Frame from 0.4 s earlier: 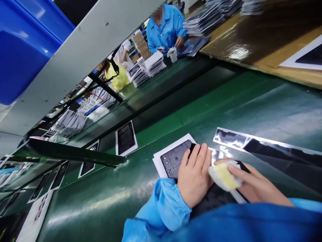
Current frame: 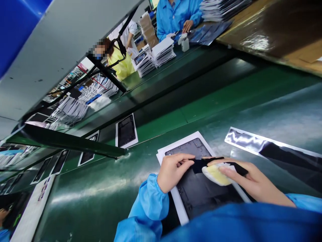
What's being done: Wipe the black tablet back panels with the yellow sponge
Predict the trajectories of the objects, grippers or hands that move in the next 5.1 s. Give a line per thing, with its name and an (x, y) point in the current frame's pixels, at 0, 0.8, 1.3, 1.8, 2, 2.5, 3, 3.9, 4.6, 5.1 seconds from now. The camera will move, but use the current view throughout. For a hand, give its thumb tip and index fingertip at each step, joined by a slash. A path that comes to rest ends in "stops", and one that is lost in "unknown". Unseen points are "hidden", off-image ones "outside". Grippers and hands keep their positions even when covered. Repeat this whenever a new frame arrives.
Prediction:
yellow sponge: (218, 174) (202, 145) (199, 147) (199, 148) (199, 148) (199, 148) (198, 149) (198, 149) (198, 149) (189, 148)
small black film piece: (204, 165) (187, 150) stops
left hand: (191, 161)/(194, 157) (176, 150)/(178, 148) (176, 151)/(179, 149) (176, 151)/(178, 149) (176, 151)/(179, 149) (176, 151)/(179, 150) (176, 151)/(179, 150) (177, 153)/(179, 150) (173, 161)/(178, 154) (172, 163)/(181, 156)
right hand: (218, 167)/(207, 166) (200, 142)/(198, 137) (197, 146)/(195, 142) (197, 147)/(195, 142) (197, 147)/(195, 142) (198, 147)/(195, 142) (197, 147)/(194, 143) (197, 149)/(195, 144) (197, 148)/(195, 143) (186, 146)/(185, 144)

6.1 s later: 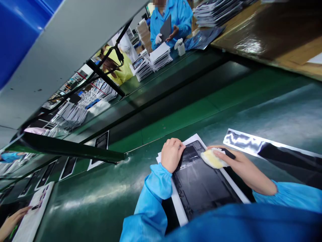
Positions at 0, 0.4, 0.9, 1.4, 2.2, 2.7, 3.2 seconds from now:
yellow sponge: (213, 159) (218, 169) (269, 136) outside (309, 223) outside outside
black tablet back panel on white sheet: (201, 183) (205, 179) (272, 141) (193, 100) (256, 108) stops
small black film piece: (189, 154) (189, 150) (246, 105) (188, 92) hidden hidden hidden
left hand: (182, 146)/(182, 147) (181, 140)/(183, 141) (195, 139)/(196, 137) (181, 99)/(178, 101) (308, 230)/outside (314, 210)/outside (307, 213)/(313, 182)
right hand: (213, 149)/(207, 150) (217, 159)/(205, 153) (287, 127)/(262, 124) outside outside/(289, 183) unknown

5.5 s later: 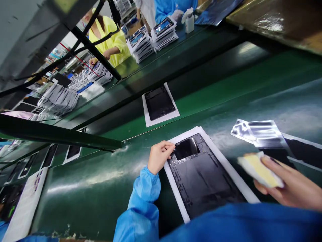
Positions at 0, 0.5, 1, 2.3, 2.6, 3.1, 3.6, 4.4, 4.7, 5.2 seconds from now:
yellow sponge: hidden (202, 142) (200, 143) (200, 145) (200, 145) (200, 145) (199, 145) (194, 147) (198, 148) (220, 139)
left hand: (176, 146)/(174, 148) (175, 147)/(174, 148) (176, 147)/(175, 149) (177, 149)/(176, 148) (177, 150)/(176, 147) (175, 153)/(177, 148) (171, 162)/(181, 155) (169, 164)/(183, 158) (170, 164)/(183, 158) (198, 159)/(201, 149)

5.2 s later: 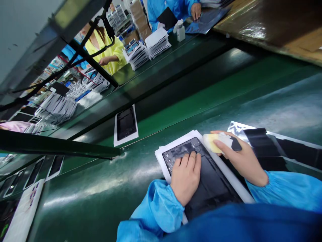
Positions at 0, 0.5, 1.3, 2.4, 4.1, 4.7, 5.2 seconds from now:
yellow sponge: (215, 143) (214, 144) (215, 164) (282, 199) (261, 201) (232, 185) (235, 167)
black tablet back panel on white sheet: (201, 180) (201, 180) (205, 177) (183, 97) (166, 107) stops
small black film piece: (185, 151) (187, 150) (191, 146) hidden hidden hidden hidden
small black film piece: hidden hidden hidden hidden hidden (214, 167) (186, 154)
black film strip on clear backing: (265, 149) (265, 149) (265, 149) (265, 149) (237, 154) (232, 150) (232, 150)
left hand: (195, 163)/(199, 153) (185, 148)/(187, 142) (186, 134)/(187, 131) (175, 97)/(168, 95) (252, 181)/(252, 155) (198, 163)/(202, 162) (174, 154)/(173, 149)
right hand: (213, 139)/(211, 135) (214, 139)/(207, 138) (214, 155)/(201, 156) (281, 189)/(261, 179) (257, 179)/(232, 174) (228, 176)/(215, 175) (236, 161)/(221, 156)

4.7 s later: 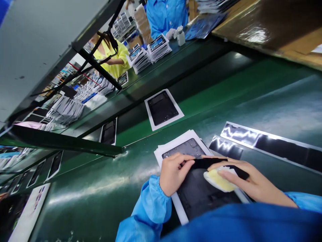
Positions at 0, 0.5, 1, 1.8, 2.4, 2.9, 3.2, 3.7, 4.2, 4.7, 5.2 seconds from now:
yellow sponge: (221, 179) (227, 164) (193, 148) (194, 148) (194, 149) (194, 149) (193, 149) (193, 150) (193, 149) (178, 152) (195, 145)
small black film piece: (206, 163) (182, 152) stops
left hand: (191, 160)/(195, 159) (171, 152)/(171, 147) (172, 153)/(174, 150) (173, 153)/(175, 150) (173, 153)/(175, 150) (173, 153)/(175, 150) (173, 154)/(175, 150) (175, 155)/(176, 151) (169, 160)/(174, 154) (168, 166)/(178, 161) (167, 166)/(179, 161)
right hand: (217, 170)/(208, 170) (228, 158)/(215, 154) (190, 148)/(190, 142) (191, 147)/(190, 143) (192, 147)/(190, 143) (190, 148)/(189, 144) (191, 149)/(189, 144) (191, 149)/(190, 144) (190, 148)/(190, 144) (176, 150)/(174, 148) (189, 146)/(187, 143)

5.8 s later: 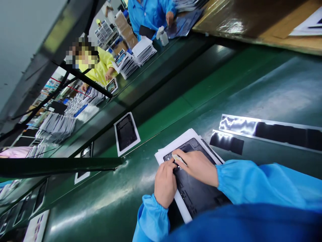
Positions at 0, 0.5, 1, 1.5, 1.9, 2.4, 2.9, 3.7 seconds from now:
yellow sponge: (179, 159) (183, 158) (215, 156) (213, 159) (214, 158) (225, 161) (261, 153) (257, 185)
black tablet back panel on white sheet: (199, 180) (199, 180) (202, 177) (200, 176) (201, 178) (209, 167) (179, 109) (161, 110)
small black film piece: (185, 151) (185, 151) (186, 151) (184, 152) (185, 152) (196, 135) (171, 88) hidden
left hand: (167, 172)/(178, 166) (168, 169)/(177, 167) (180, 143)/(180, 146) (178, 143)/(179, 146) (178, 145)/(179, 144) (178, 137)/(165, 123) (159, 116)/(162, 117) (230, 154)/(224, 137)
right hand: (177, 157)/(175, 155) (182, 157)/(179, 156) (214, 148)/(205, 145) (209, 149)/(200, 148) (209, 150)/(201, 150) (227, 154)/(212, 151) (266, 148)/(250, 138) (251, 178)/(239, 173)

